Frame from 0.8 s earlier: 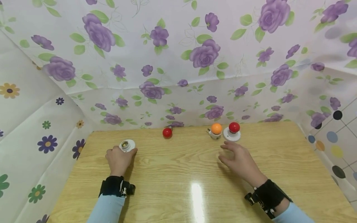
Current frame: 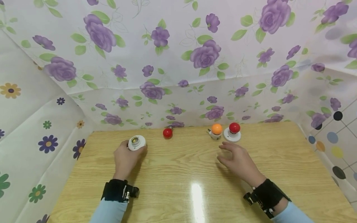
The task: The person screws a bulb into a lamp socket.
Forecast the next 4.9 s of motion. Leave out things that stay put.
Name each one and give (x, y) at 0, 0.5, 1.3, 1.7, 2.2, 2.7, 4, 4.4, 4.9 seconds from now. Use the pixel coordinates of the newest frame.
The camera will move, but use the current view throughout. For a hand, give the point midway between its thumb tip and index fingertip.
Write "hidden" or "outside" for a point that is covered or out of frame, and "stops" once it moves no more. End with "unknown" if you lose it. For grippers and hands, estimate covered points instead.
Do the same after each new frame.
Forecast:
white round lamp socket: (137, 143) (145, 142) (144, 145) (144, 144) (143, 144) (145, 144) (175, 144) (186, 146) (189, 148)
red light bulb: (168, 133) (168, 133) (168, 133) (168, 133) (164, 134) (169, 136) (202, 129) (202, 129) (195, 136)
left hand: (138, 144) (145, 142) (145, 145) (146, 145) (144, 145) (146, 145) (175, 144) (185, 145) (191, 147)
right hand: (215, 151) (202, 145) (176, 136) (168, 135) (162, 136) (167, 137) (196, 129) (197, 129) (191, 137)

